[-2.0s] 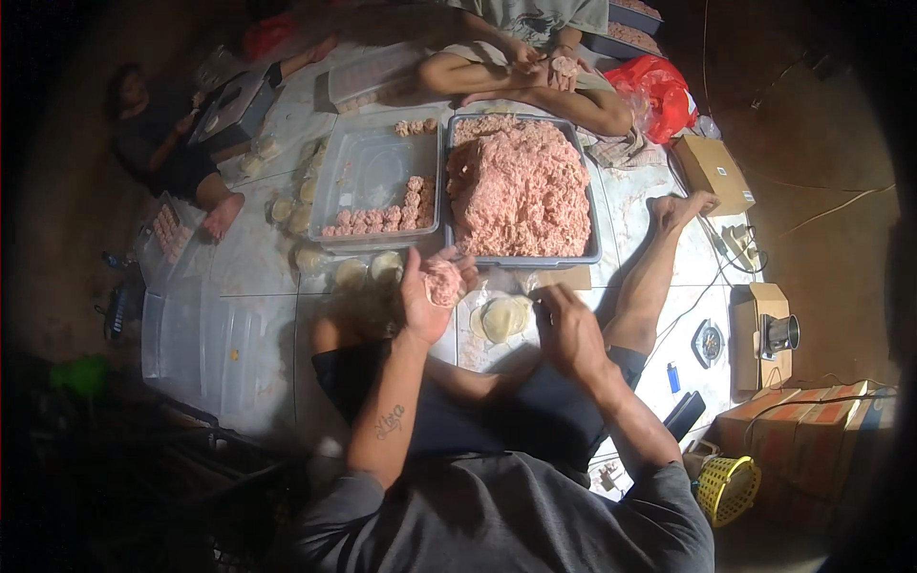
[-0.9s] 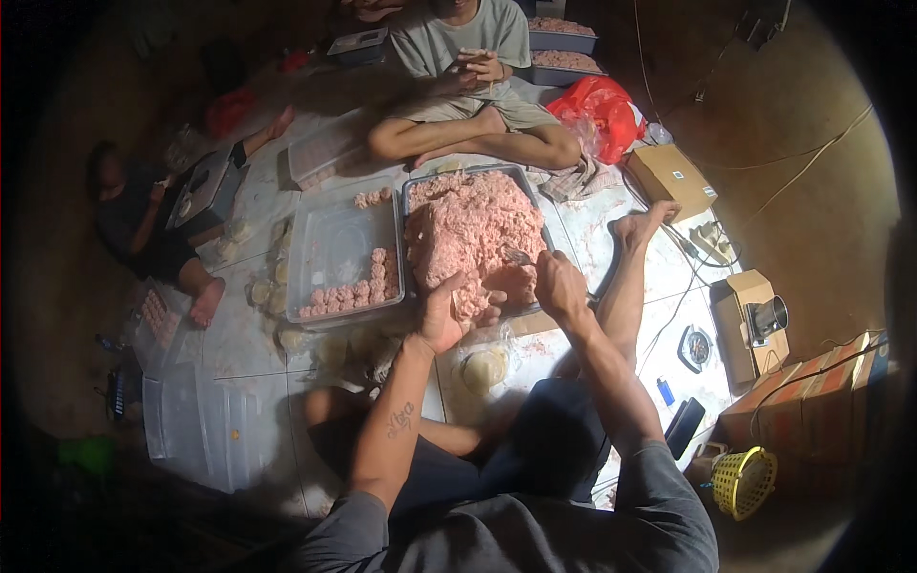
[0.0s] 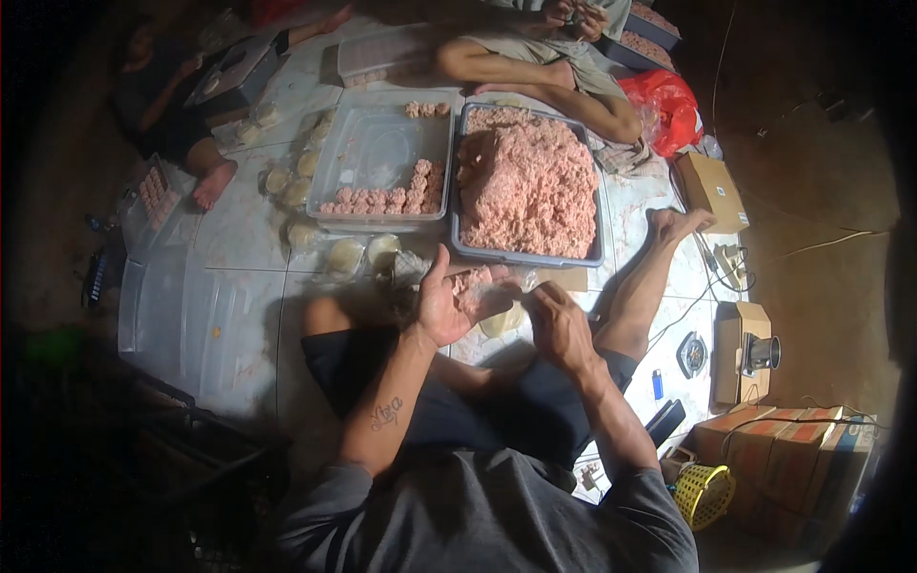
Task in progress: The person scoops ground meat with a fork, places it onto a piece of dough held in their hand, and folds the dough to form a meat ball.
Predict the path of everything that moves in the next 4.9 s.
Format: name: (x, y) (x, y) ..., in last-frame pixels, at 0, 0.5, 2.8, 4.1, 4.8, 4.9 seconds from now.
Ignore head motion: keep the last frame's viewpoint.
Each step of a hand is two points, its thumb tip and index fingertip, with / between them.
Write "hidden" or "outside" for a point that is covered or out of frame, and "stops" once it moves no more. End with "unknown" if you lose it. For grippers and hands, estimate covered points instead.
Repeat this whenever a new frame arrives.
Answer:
metal fork: (509, 292) (507, 308) (526, 253) (513, 296) (498, 301) (506, 313)
meat dumpling in dough wrapper: (471, 291) (467, 313) (464, 302) (476, 273) (451, 290) (436, 291)
left hand: (434, 247)/(497, 265) (430, 261)/(494, 262) (492, 317)/(487, 294) (508, 307)/(493, 275) (485, 306)/(469, 286) (478, 312)/(461, 288)
right hand: (532, 307)/(530, 300) (532, 311)/(534, 308) (528, 285)/(519, 283) (515, 322)/(500, 323) (507, 332)/(499, 324) (513, 339)/(502, 332)

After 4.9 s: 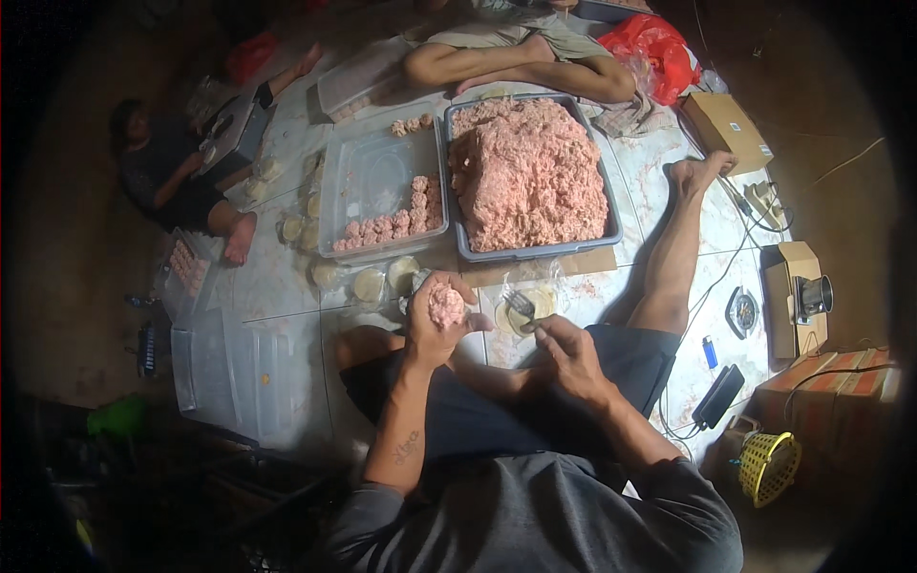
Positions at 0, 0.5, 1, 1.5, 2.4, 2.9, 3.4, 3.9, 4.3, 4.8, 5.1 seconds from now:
metal fork: (524, 311) (511, 321) (520, 322) (504, 320) (517, 304) (497, 331) (497, 334) (501, 319) (515, 301) (558, 247) (580, 219)
meat dumpling in dough wrapper: (446, 305) (467, 298) (455, 304) (457, 311) (475, 313) (481, 321) (479, 323) (486, 313) (476, 306) (459, 284) (432, 268)
left hand: (492, 317)/(470, 297) (488, 322)/(473, 283) (504, 331)/(477, 296) (493, 328)/(471, 291) (509, 326)/(493, 312) (508, 335)/(494, 322) (507, 347)/(496, 324) (513, 325)/(494, 309) (504, 326)/(486, 307) (423, 282)/(468, 269) (405, 278)/(440, 250)
right hand: (536, 336)/(525, 331) (528, 341)/(517, 335) (534, 338)/(523, 332) (547, 334)/(533, 318) (556, 308)/(547, 301) (541, 336)/(529, 325) (539, 335)/(533, 332) (542, 322)/(537, 319) (549, 316)/(542, 309) (565, 201)/(570, 192) (448, 272)/(433, 234)

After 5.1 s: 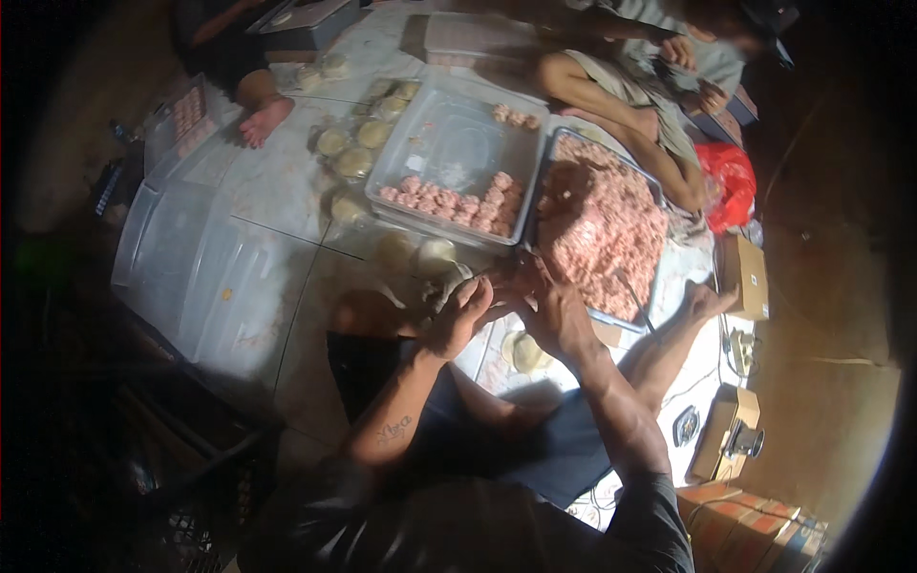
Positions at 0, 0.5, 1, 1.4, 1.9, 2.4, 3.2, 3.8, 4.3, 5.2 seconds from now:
metal fork: (633, 298) (633, 298) (633, 298) (633, 298) (633, 298) (633, 298) (633, 298) (626, 288) (586, 247) (618, 295)
meat dumpling in dough wrapper: (502, 282) (415, 164) (401, 172) (389, 179) stops
meat dumpling in dough wrapper: hidden hidden hidden hidden hidden hidden hidden hidden (522, 339) (538, 318)
gray checked rag: (443, 292) (443, 292) (443, 292) (443, 292) (443, 292) (495, 286) (456, 312) stops
left hand: (478, 281)/(509, 265) (453, 257)/(462, 262) (428, 250)/(454, 256) (366, 255)/(415, 237) (392, 253)/(454, 242) (478, 315)/(486, 312) (520, 347)/(516, 336) (516, 342)/(516, 322) (528, 338)/(518, 334) (532, 298)/(545, 291)
right hand: (514, 293)/(522, 250) (401, 169)/(403, 169) (369, 195)/(381, 187) (478, 256)/(483, 235) (500, 320)/(506, 305) (483, 322)/(498, 319) (525, 350)/(528, 353) (633, 288)/(632, 296) (608, 271)/(605, 265) (635, 312)/(630, 303)

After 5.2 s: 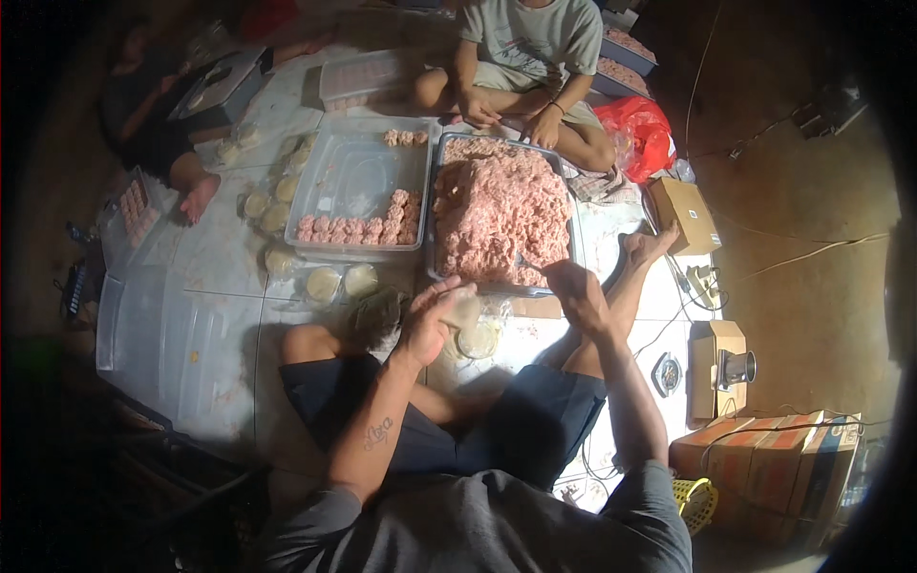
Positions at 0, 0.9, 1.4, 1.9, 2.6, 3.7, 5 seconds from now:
metal fork: (530, 265) (472, 334) (472, 322) (453, 317) (518, 280) (460, 333) (448, 342)
meat dumpling in dough wrapper: (460, 308) (433, 314) (430, 318) (435, 352) (404, 308) (433, 309) (403, 310)
left hand: (446, 291)/(461, 282) (390, 283)/(453, 285) (390, 292)/(441, 294) (447, 357)/(451, 325) (443, 322)/(423, 317) (466, 327)/(449, 306) (449, 331)/(427, 308)
right hand: (552, 275)/(546, 269) (504, 353)/(480, 332) (499, 341)/(483, 325) (451, 331)/(447, 325) (518, 313)/(538, 301) (476, 351)/(466, 353) (455, 364)/(440, 366)

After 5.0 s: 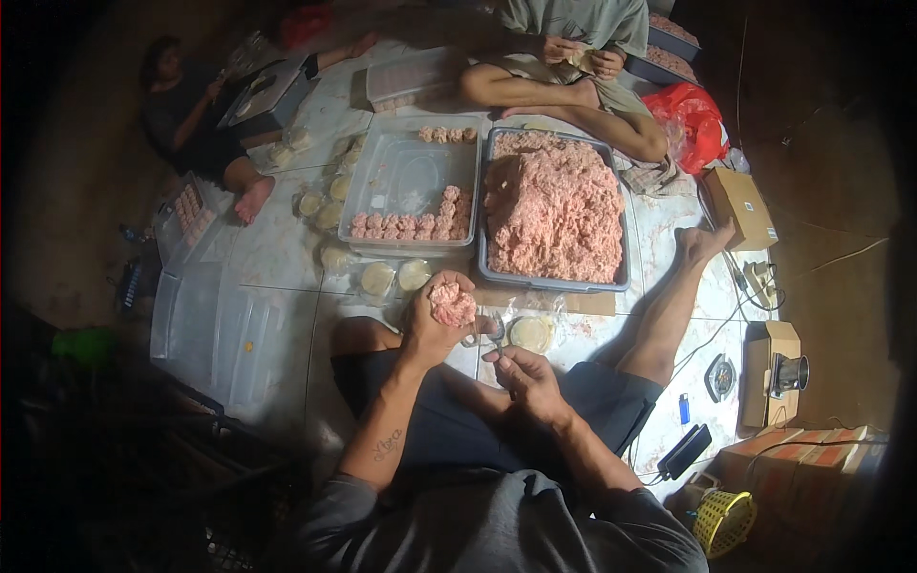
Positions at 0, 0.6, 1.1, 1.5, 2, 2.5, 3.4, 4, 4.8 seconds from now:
metal fork: (497, 337) (497, 320) (491, 332) (500, 305) (519, 302) (557, 274) hidden hidden hidden
meat dumpling in dough wrapper: (451, 304) (466, 304) (467, 306) (475, 302) (468, 299) (433, 292) (434, 190) (429, 208) (429, 208)
left hand: (497, 325)/(476, 302) (505, 325)/(484, 303) (509, 323)/(480, 297) (504, 308)/(481, 292) (509, 312)/(487, 293) (476, 313)/(462, 293) (407, 282)/(396, 270) (428, 281)/(421, 277) (533, 347)/(528, 341)
right hand: (503, 358)/(489, 360) (507, 348)/(497, 334) (506, 350)/(498, 341) (542, 336)/(539, 326) (548, 328)/(547, 322) (586, 297)/(584, 290) (427, 178)/(424, 179) (428, 179)/(430, 174) (627, 214)/(629, 213)

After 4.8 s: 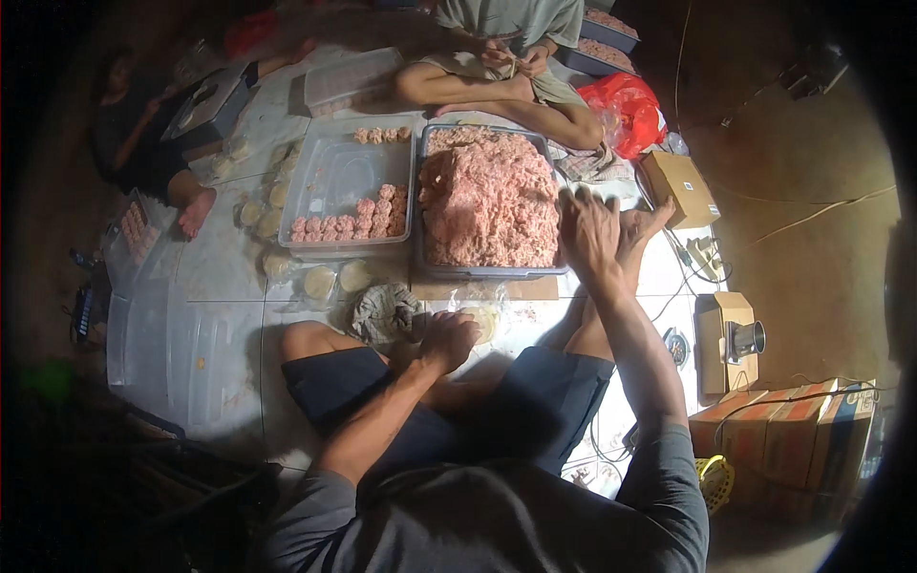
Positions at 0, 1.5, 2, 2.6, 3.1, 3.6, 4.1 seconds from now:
metal fork: hidden (496, 289) (496, 300) (512, 294) (458, 324) hidden hidden
meat dumpling in dough wrapper: hidden (474, 268) (444, 290) (447, 317) (428, 300) (419, 327) (432, 342)
left hand: (480, 337)/(474, 332) (414, 246)/(474, 237) (414, 271)/(448, 275) (465, 312)/(452, 287) (381, 268)/(450, 258) (393, 294)/(446, 307) (409, 305)/(448, 319)
right hand: (562, 197)/(564, 197) (509, 306)/(500, 292) (510, 316)/(506, 307) (539, 320)/(536, 313) (494, 345)/(482, 332) (523, 309)/(507, 293) (519, 254)/(514, 248)

